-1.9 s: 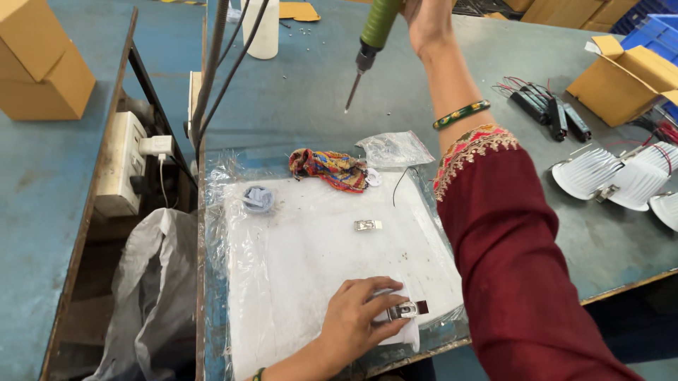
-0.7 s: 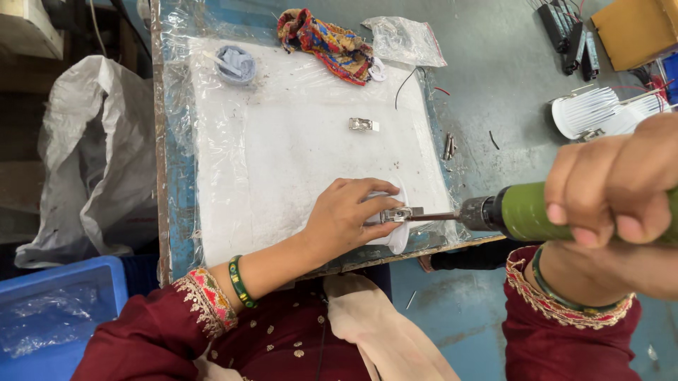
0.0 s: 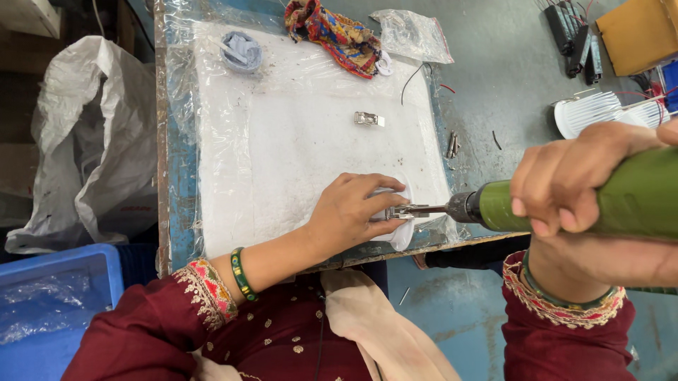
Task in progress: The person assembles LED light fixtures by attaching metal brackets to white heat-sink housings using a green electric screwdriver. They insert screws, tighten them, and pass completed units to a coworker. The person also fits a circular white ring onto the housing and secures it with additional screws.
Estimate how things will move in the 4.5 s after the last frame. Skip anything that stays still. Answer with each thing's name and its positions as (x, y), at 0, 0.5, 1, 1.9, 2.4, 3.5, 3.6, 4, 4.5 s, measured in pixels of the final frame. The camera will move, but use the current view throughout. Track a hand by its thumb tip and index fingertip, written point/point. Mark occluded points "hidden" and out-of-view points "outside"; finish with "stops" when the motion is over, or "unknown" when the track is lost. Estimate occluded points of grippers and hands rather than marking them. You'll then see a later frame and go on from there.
green electric screwdriver: (551, 201) (532, 199) (528, 203) (517, 45) outside stops
white ribbed light housing: (381, 217) (385, 215) (388, 216) (358, 202) (336, 191) (360, 219) (362, 223) (364, 229) (354, 220)
metal spring bracket: (405, 212) (409, 213) (414, 215) (371, 180) (365, 147) hidden hidden hidden hidden
left hand: (400, 223)/(401, 202) (406, 224)/(407, 203) (407, 225)/(410, 205) (331, 227)/(343, 161) (309, 187)/(316, 170) (341, 258)/(351, 183) (348, 258)/(355, 189) (356, 271)/(362, 201) (339, 271)/(343, 190)
right hand: (599, 211)/(595, 215) (588, 209)/(592, 214) (608, 223)/(601, 210) (504, 20)/(502, 6) (387, 220)/(398, 115) (350, 264)/(375, 176) (351, 262)/(377, 182) (362, 271)/(379, 199) (347, 254)/(363, 185)

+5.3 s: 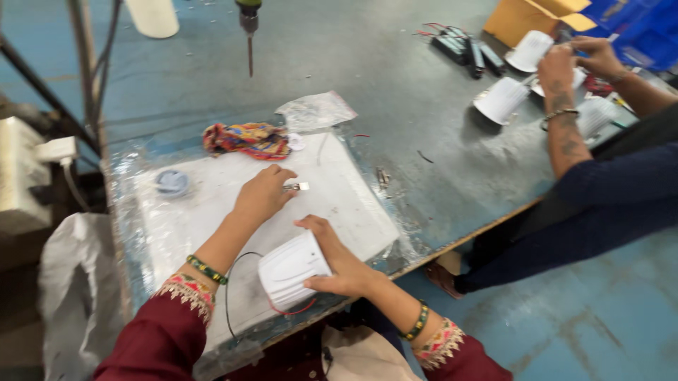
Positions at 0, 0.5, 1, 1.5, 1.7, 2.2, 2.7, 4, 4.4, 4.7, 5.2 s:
metal spring bracket: (295, 187) (281, 206) (374, 269) (386, 283) (391, 287) (396, 289) (383, 292) (390, 291) (390, 291) (379, 289) (376, 289)
left hand: (300, 191)/(298, 174) (291, 211)/(286, 189) (372, 286)/(368, 260) (382, 293)/(375, 277) (390, 296)/(376, 282) (394, 297)/(379, 284) (380, 286)/(372, 284) (390, 295)/(376, 287) (384, 296)/(371, 290) (377, 292)/(365, 285) (369, 291)/(364, 273)
right hand: (307, 287)/(299, 223) (320, 258)/(302, 206) (389, 265)/(373, 249) (401, 283)/(384, 270) (406, 286)/(390, 273) (412, 288)/(397, 276) (405, 281)/(389, 271) (406, 292)/(392, 282) (404, 292)/(387, 285) (397, 286)/(379, 277) (394, 271)/(384, 266)

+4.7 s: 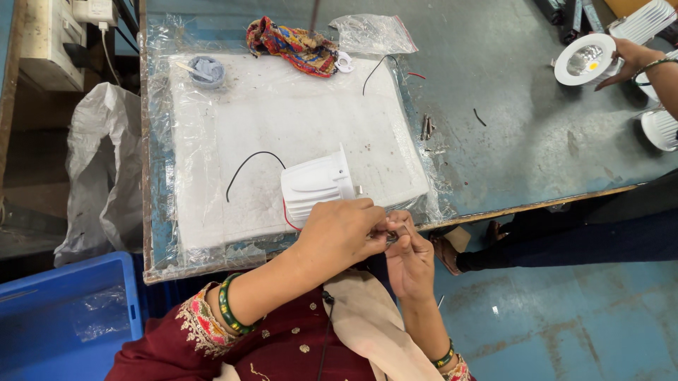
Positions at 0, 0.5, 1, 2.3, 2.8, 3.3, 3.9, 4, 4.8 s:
metal spring bracket: (390, 235) (386, 235) (372, 243) hidden hidden (281, 224) (352, 232) (347, 231) (333, 207)
left hand: (385, 240)/(374, 230) (378, 235)/(377, 218) (368, 258)/(370, 235) unknown
right hand: (405, 241)/(389, 227) (406, 227)/(397, 219) (386, 239)/(383, 232) (326, 319)/(341, 308) (364, 245)/(375, 240) (395, 271)/(403, 269) (372, 235)/(373, 216) (361, 232)/(361, 216) (352, 209)/(350, 196)

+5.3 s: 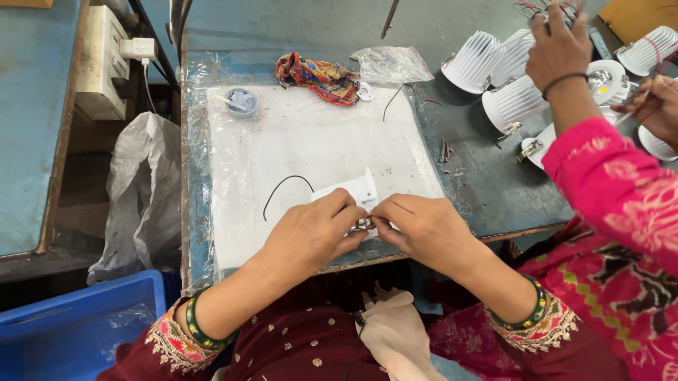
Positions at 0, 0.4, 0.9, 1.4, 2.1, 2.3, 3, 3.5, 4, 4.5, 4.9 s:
white ribbed light housing: (345, 201) (345, 201) (345, 201) (345, 201) (361, 223) (365, 228) (362, 227) (352, 223) (355, 222) (364, 225) (365, 226)
metal spring bracket: (362, 224) (365, 196) (366, 188) (356, 178) (329, 169) (329, 169) (329, 169) (331, 168) (349, 193) (389, 228) (391, 237)
left hand: (361, 239)/(360, 217) (360, 199)/(351, 192) (366, 191)/(358, 183) (350, 181)/(348, 175) (363, 270)/(369, 203) (366, 275)/(374, 213) (375, 272)/(377, 212) (336, 186)/(325, 167) (349, 207)/(349, 186) (384, 243)/(378, 221) (385, 251)/(379, 230)
right hand: (377, 223)/(380, 215) (371, 197)/(377, 191) (375, 186)/(377, 180) (385, 204)/(377, 158) (387, 289)/(380, 192) (384, 293)/(383, 204) (394, 283)/(380, 200) (391, 269)/(378, 187) (390, 266)/(380, 181) (395, 278)/(382, 190) (393, 284)/(379, 194)

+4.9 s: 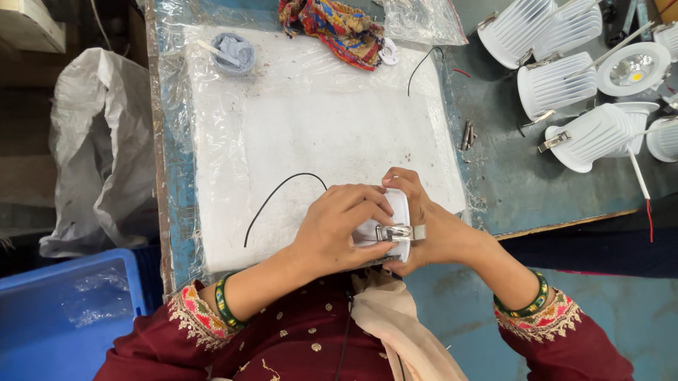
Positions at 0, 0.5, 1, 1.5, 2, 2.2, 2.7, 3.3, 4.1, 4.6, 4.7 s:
white ribbed light housing: (376, 223) (382, 228) (385, 230) (380, 223) (365, 220) (364, 217) (374, 219) (381, 220) (368, 216) (363, 225) (363, 228)
metal spring bracket: (399, 233) (407, 239) (410, 239) (408, 234) (387, 231) (385, 230) (401, 232) (408, 233) (387, 214) (379, 216) (380, 219)
small screw: hidden hidden hidden hidden hidden hidden (472, 166) (432, 223) (400, 207) (389, 213) (391, 218)
left hand: (388, 243)/(384, 221) (395, 253)/(394, 227) (399, 252)/(401, 226) (394, 246)/(395, 224) (376, 238)/(379, 221) (373, 237)/(377, 219) (389, 241)/(390, 222) (395, 241)/(398, 224) (384, 223)/(387, 202) (373, 263)/(405, 196) (376, 266)/(403, 205)
right hand: (388, 269)/(386, 178) (395, 275)/(391, 183) (397, 276)/(396, 183) (424, 278)/(425, 171) (467, 172)/(467, 167) (462, 163)/(464, 158) (462, 161)/(464, 155) (450, 220)/(446, 215) (403, 214)/(406, 206) (392, 217)/(396, 212) (393, 221)/(397, 218)

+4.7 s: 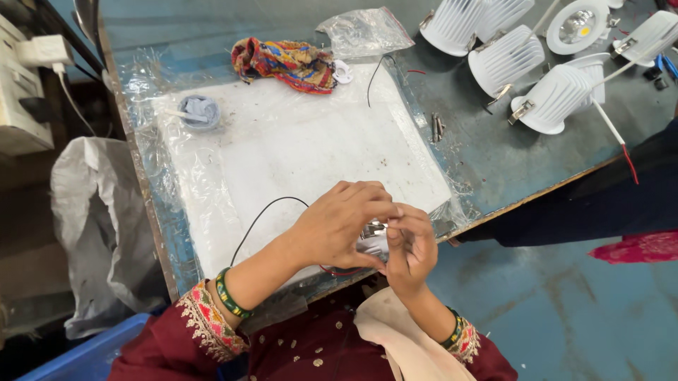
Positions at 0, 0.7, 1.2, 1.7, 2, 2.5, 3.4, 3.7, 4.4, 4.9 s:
white ribbed light housing: (362, 239) (373, 240) (383, 241) (384, 239) (384, 238) (385, 239) (377, 237) (375, 235) (380, 234) (387, 239)
metal spring bracket: (376, 228) (389, 232) (401, 228) (408, 221) (409, 220) (412, 223) (396, 221) (389, 227) (392, 221) (407, 229)
small screw: (388, 223) (402, 227) (411, 222) (425, 225) (423, 219) (428, 221) (411, 217) (404, 218) (412, 209) (438, 215)
left hand: (385, 273)/(394, 208) (390, 250)/(395, 219) (386, 239)/(403, 211) (392, 233)/(415, 213) (395, 229)/(420, 212) (396, 231)/(411, 214) (386, 226)/(392, 211) (388, 237)/(387, 212) (400, 234)/(391, 213) (409, 245)/(400, 219)
right hand: (390, 226)/(394, 221) (405, 225)/(410, 222) (415, 223)/(420, 219) (432, 224)/(433, 217) (427, 220)/(429, 212) (431, 223)/(436, 217) (415, 224)/(416, 218) (408, 220)/(405, 215) (418, 218)/(418, 211) (441, 220)/(442, 212)

